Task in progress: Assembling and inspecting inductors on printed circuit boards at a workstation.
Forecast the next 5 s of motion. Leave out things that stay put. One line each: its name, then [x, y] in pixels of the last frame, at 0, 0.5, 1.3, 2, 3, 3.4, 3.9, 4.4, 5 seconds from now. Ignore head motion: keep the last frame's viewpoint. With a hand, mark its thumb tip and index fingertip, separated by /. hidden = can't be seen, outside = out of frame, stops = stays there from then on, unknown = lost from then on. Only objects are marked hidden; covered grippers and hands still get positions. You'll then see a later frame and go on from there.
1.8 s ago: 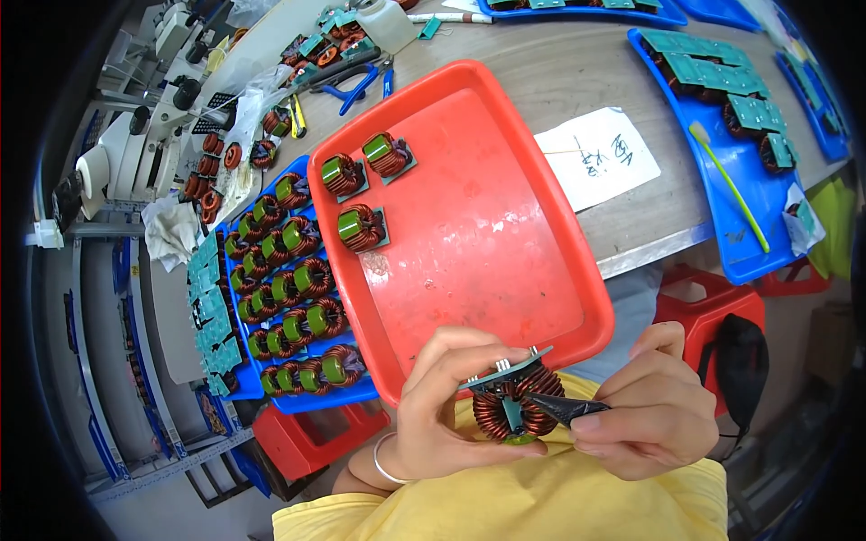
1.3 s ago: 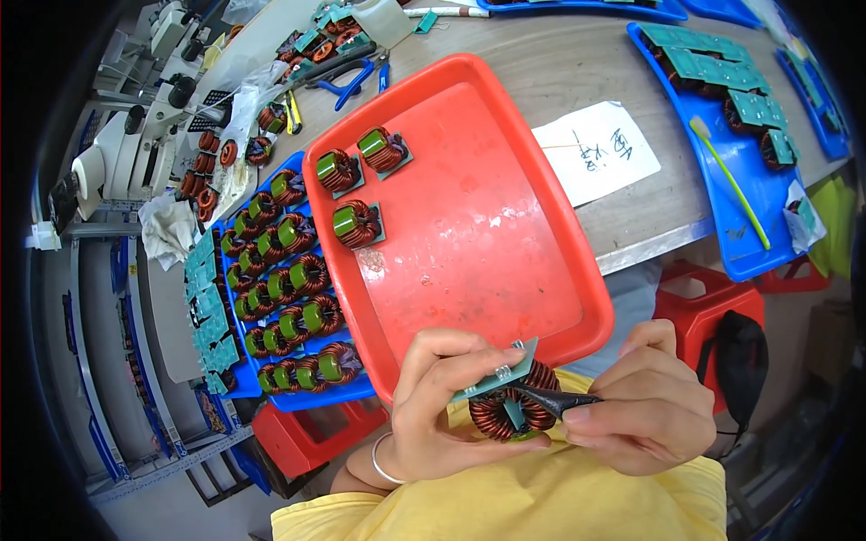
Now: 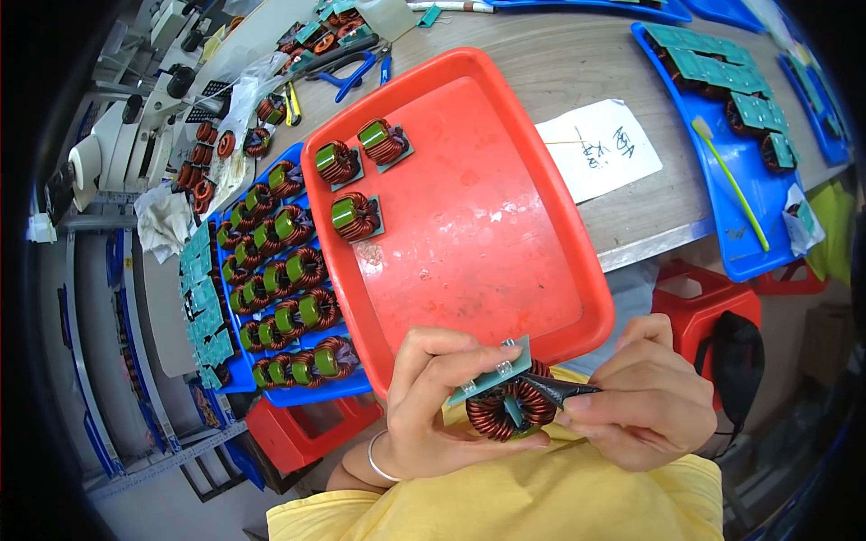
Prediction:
copper coil inductor on green board: [509, 396] [510, 399] [503, 400] [497, 395] [500, 400] [488, 399] [446, 398] [435, 163] [408, 115]
black tweezers: [559, 390] [563, 391] [560, 390] [549, 389] [553, 386] [628, 379] [496, 267] [724, 231] [788, 254]
left hand: [541, 432]/[509, 344] [542, 436]/[508, 347] [539, 450]/[499, 350] [541, 438]/[495, 345] [541, 441]/[495, 347] [515, 456]/[486, 349] [475, 441]/[428, 382] [455, 189]/[422, 139] [416, 129]/[395, 95]
right hand: [561, 421]/[573, 396] [561, 419]/[573, 398] [561, 422]/[570, 398] [552, 418]/[553, 397] [554, 415]/[558, 394] [550, 462]/[620, 377] [473, 418]/[506, 255] [668, 313]/[724, 207] [757, 286]/[790, 249]

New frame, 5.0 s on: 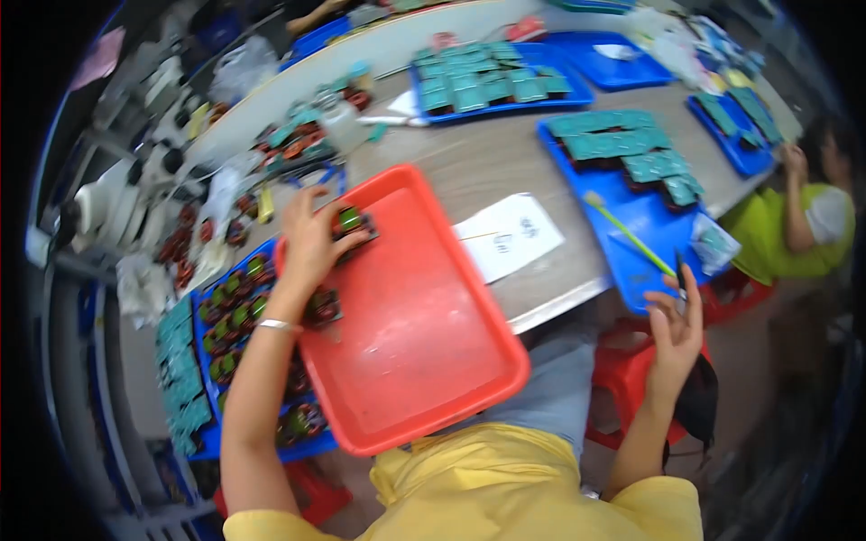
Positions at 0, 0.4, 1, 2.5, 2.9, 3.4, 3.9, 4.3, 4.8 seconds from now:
copper coil inductor on green board: [681, 192] [681, 192] [680, 195] [431, 437] [419, 436] [418, 449] [421, 464] [427, 466] [436, 468]
black tweezers: [679, 273] [711, 189] [711, 180] [432, 318] [463, 358] [478, 370] [485, 395] stops
left hand: [360, 237]/[343, 208] [321, 266]/[311, 221] [305, 333]/[268, 271] [454, 469]/[419, 405] [441, 477]/[404, 402] [437, 492]/[405, 417] [443, 514]/[410, 424] [439, 513]/[415, 423] [440, 516]/[421, 423]
right hand: [654, 310]/[683, 268] [680, 222]/[711, 184] [687, 198]/[714, 169] [435, 443]/[448, 302] [443, 462]/[449, 360] [439, 480]/[470, 379] [435, 495]/[458, 407] [431, 500]/[468, 405] [433, 503]/[468, 404]

